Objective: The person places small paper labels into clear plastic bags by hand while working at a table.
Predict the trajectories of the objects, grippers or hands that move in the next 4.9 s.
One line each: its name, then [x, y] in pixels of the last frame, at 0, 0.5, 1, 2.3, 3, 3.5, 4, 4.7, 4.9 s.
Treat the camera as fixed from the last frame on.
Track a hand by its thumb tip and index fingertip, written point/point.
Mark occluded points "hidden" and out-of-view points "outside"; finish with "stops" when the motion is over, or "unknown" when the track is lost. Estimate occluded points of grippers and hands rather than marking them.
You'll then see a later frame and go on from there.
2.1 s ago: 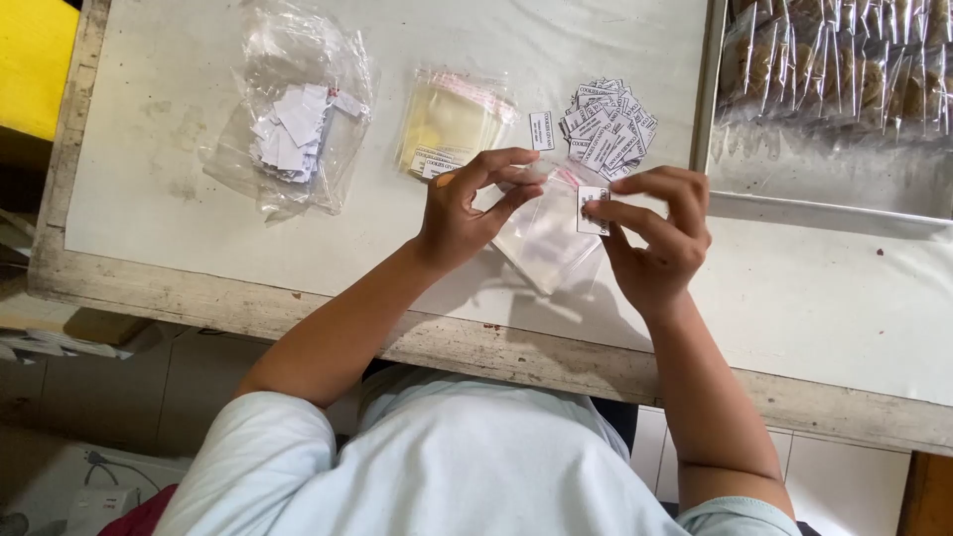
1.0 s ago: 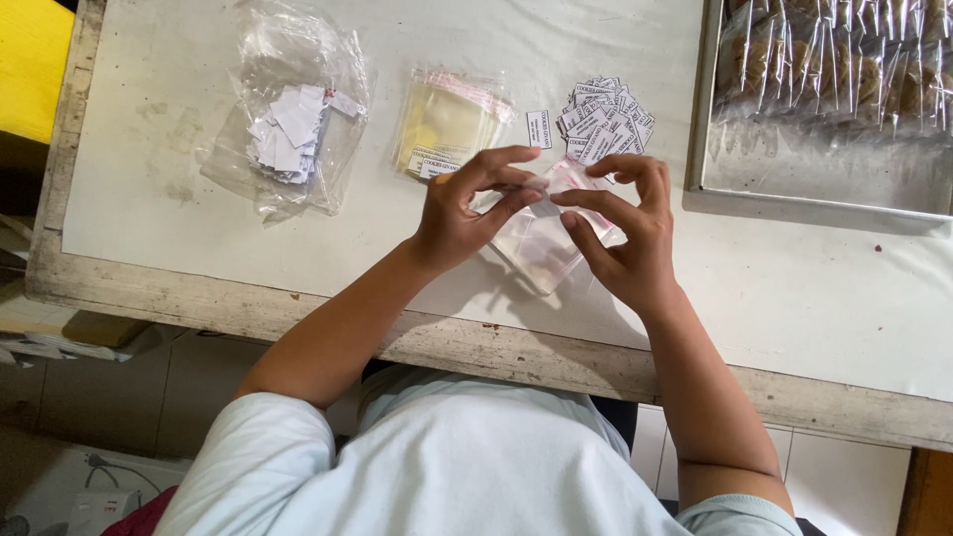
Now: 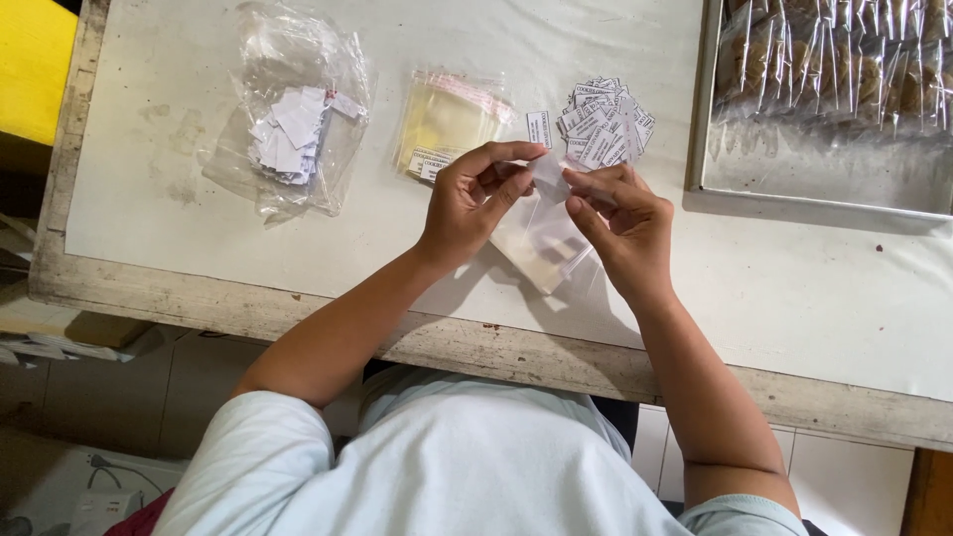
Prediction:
small printed paper label: [546, 174] [536, 175] [525, 179] [522, 189] [525, 178] [527, 177] [540, 179] [541, 185] [536, 186]
left hand: [530, 177]/[538, 155] [540, 197]/[540, 141] [548, 210]/[546, 136] [542, 206]/[559, 123] [529, 178]/[521, 106] [540, 188]/[570, 176] [523, 173]/[501, 130] [530, 183]/[498, 129] [525, 177]/[515, 139]
right hand: [563, 200]/[568, 171] [562, 201]/[563, 184] [557, 208]/[551, 181] [555, 216]/[543, 191] [577, 185]/[589, 175] [587, 193]/[591, 177] [581, 180]/[589, 176] [574, 181]/[581, 176] [572, 182]/[577, 176]

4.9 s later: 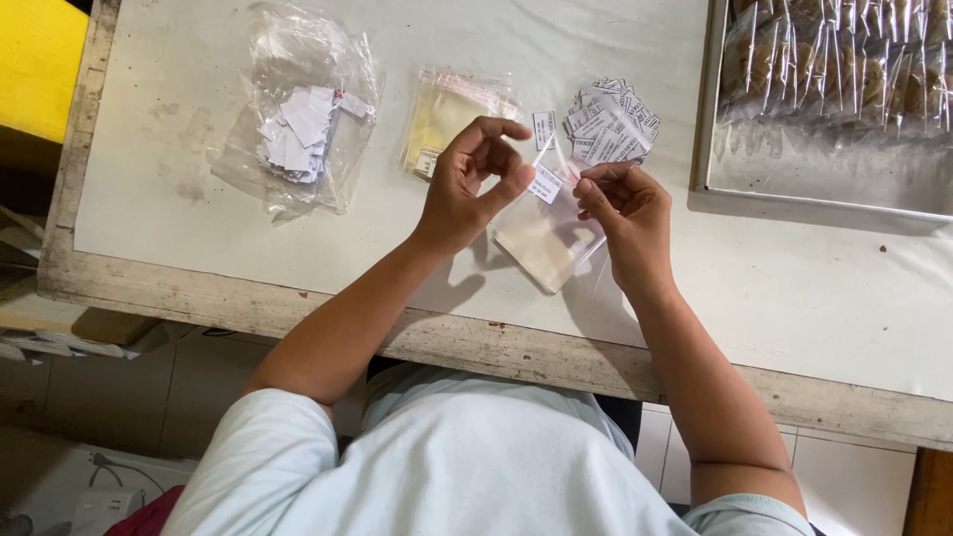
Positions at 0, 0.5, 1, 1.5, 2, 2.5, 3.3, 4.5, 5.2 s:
small printed paper label: [543, 185] [545, 197] [535, 190] [542, 190] [543, 194] [536, 205] [544, 206] stops
small clear plastic bag: [575, 152] [575, 159] [569, 155] [571, 154] [571, 159] [570, 169] [567, 177] [573, 171] [574, 166]
left hand: [533, 176]/[523, 138] [536, 181]/[540, 155] [526, 169]/[536, 148] [526, 168]/[534, 141] [520, 177]/[534, 146] [518, 194]/[536, 159] [532, 193]/[546, 172] [520, 196]/[544, 173] [518, 193]/[544, 167]
right hand: [579, 182]/[584, 176] [574, 189]/[582, 170] [579, 187]/[590, 168] [574, 187]/[587, 168] [570, 189]/[584, 176] [562, 199]/[584, 177] [567, 190]/[593, 167] [570, 191]/[601, 162] [578, 188]/[604, 163]

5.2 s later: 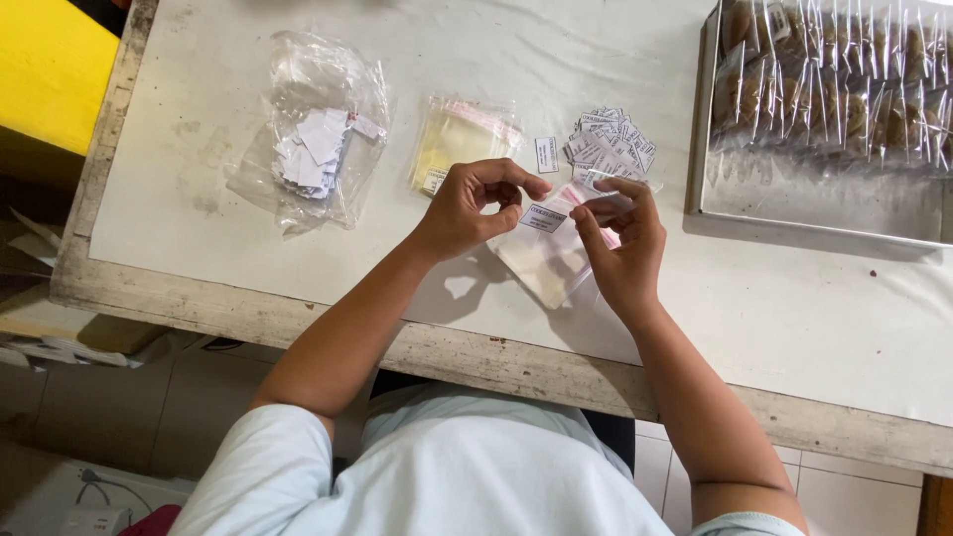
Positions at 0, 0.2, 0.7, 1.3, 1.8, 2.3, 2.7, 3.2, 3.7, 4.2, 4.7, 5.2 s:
small printed paper label: [543, 219] [540, 219] [539, 219] [542, 223] [539, 220] [540, 216] [528, 237] [514, 252] [532, 249] [536, 232] [547, 216] [557, 193]
small clear plastic bag: [573, 188] [567, 187] [566, 187] [568, 190] [562, 179] [560, 173] [549, 202] [530, 220] [547, 221] [547, 200] [553, 186] [556, 162]
left hand: [521, 212]/[546, 188] [515, 206]/[541, 180] [513, 208]/[542, 178] [515, 216]/[546, 185] [514, 219]/[542, 188] [504, 218]/[549, 167] [498, 244]/[536, 191] [485, 255]/[513, 199] [512, 229]/[538, 196] [520, 200]/[537, 183] [527, 186]/[547, 165] [531, 165]/[549, 114]
right hand: [578, 209]/[602, 186] [578, 212]/[602, 190] [582, 212]/[603, 192] [585, 215]/[603, 197] [581, 210]/[599, 190] [583, 204]/[637, 182] [572, 226]/[569, 222] [554, 235]/[546, 231] [576, 235]/[571, 231] [580, 222]/[577, 214] [596, 202]/[591, 199] [601, 167]/[600, 161]

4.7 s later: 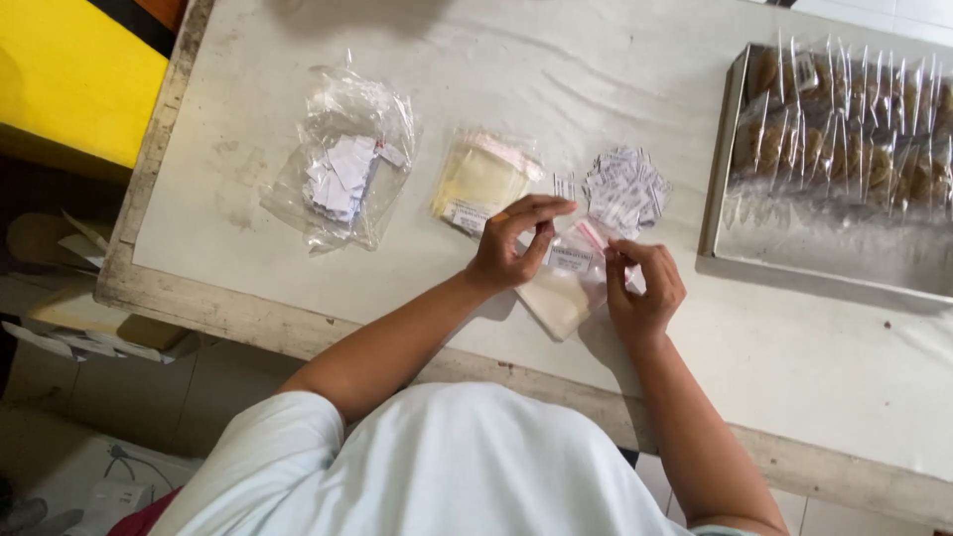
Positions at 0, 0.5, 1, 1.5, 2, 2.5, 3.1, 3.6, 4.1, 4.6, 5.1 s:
small printed paper label: [570, 259] [582, 238] [580, 267] [512, 238] [490, 225] [468, 211] stops
small clear plastic bag: [581, 234] [585, 210] [584, 234] [514, 203] [492, 194] [492, 184] stops
small clear plastic bag: hidden hidden hidden [564, 286] [564, 286] [572, 283] [572, 278] [562, 270] [562, 261] stops
left hand: [553, 228]/[575, 210] [557, 206]/[580, 162] [551, 242]/[576, 189] [483, 202]/[523, 155] [474, 194]/[481, 161] [556, 275]/[552, 236] [550, 257]/[566, 228] [552, 239]/[546, 189] [545, 231]/[540, 194] [553, 246]/[538, 199] [555, 248]/[539, 201]
right hand: [616, 247]/[612, 244] [624, 214]/[624, 209] [618, 240]/[621, 234] [612, 248]/[634, 227] [629, 242]/[647, 220] [600, 265]/[618, 242] [593, 258]/[604, 235] [583, 246]/[590, 226] [609, 218]/[614, 211] [614, 220]/[636, 198] [612, 224]/[628, 211]

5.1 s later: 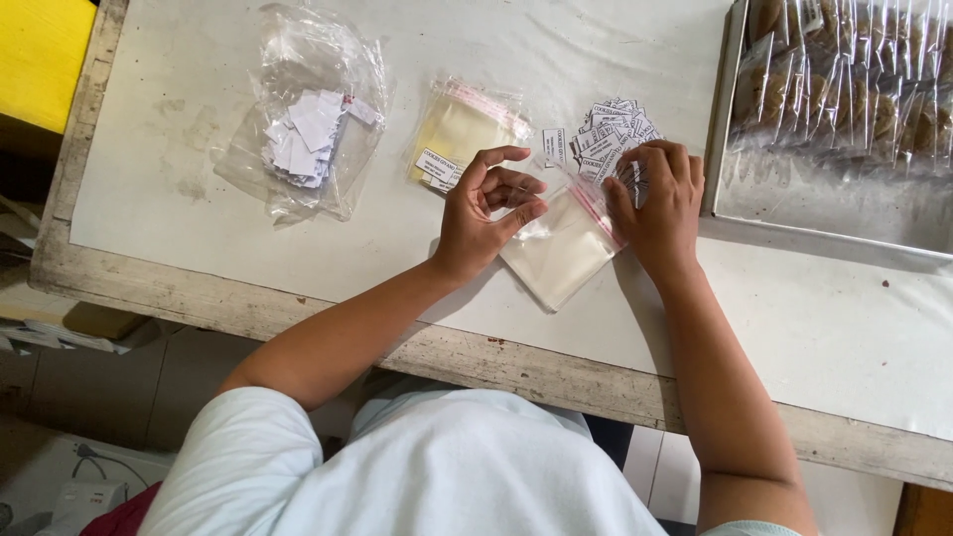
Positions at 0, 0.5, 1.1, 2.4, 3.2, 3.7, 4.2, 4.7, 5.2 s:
small clear plastic bag: [549, 217] [551, 219] [553, 220] [557, 219] [566, 230] [566, 232] [570, 230] [566, 229] [585, 208]
small printed paper label: [633, 177] [634, 180] [637, 181] [653, 186] [583, 207] [564, 214] [550, 218] [544, 222] [563, 190]
left hand: [545, 207]/[524, 154] [541, 208]/[527, 160] [543, 214]/[532, 168] [541, 209]/[526, 160] [549, 226]/[540, 178] [547, 226]/[542, 182] [545, 225]/[543, 182] [541, 216]/[534, 169] [541, 205]/[509, 142]
right hand: [608, 176]/[624, 162] [615, 177]/[629, 165] [616, 177]/[629, 158] [650, 177]/[665, 183] [592, 203]/[599, 219] [583, 209]/[590, 209] [575, 224]/[568, 220] [551, 236]/[556, 218] [579, 210]/[581, 198]

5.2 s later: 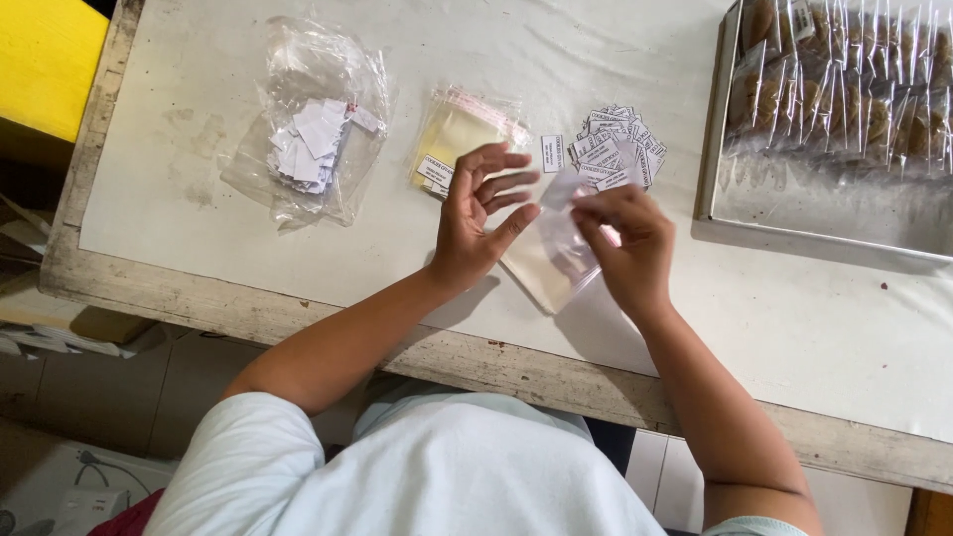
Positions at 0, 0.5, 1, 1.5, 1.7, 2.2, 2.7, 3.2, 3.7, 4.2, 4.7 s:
small printed paper label: [560, 194] [566, 177] [558, 190] [566, 206] [565, 210] [555, 208] [544, 205] [533, 206] stops
left hand: [537, 208]/[506, 147] [535, 204]/[537, 174] [534, 207]/[536, 175] [542, 217]/[547, 187] [545, 222]/[551, 186] [544, 224]/[542, 178] [551, 231]/[545, 174] [550, 228]/[549, 176] [545, 231]/[546, 163] [545, 234]/[556, 166] [529, 203]/[513, 131]
right hand: [575, 213]/[578, 202] [580, 208]/[585, 183] [572, 212]/[577, 187] [573, 209]/[576, 209] [572, 210]/[577, 213] [562, 216]/[574, 208] [557, 220]/[561, 201] [559, 222]/[552, 198] [563, 221]/[551, 201] [571, 225]/[552, 206] [564, 218]/[554, 198]

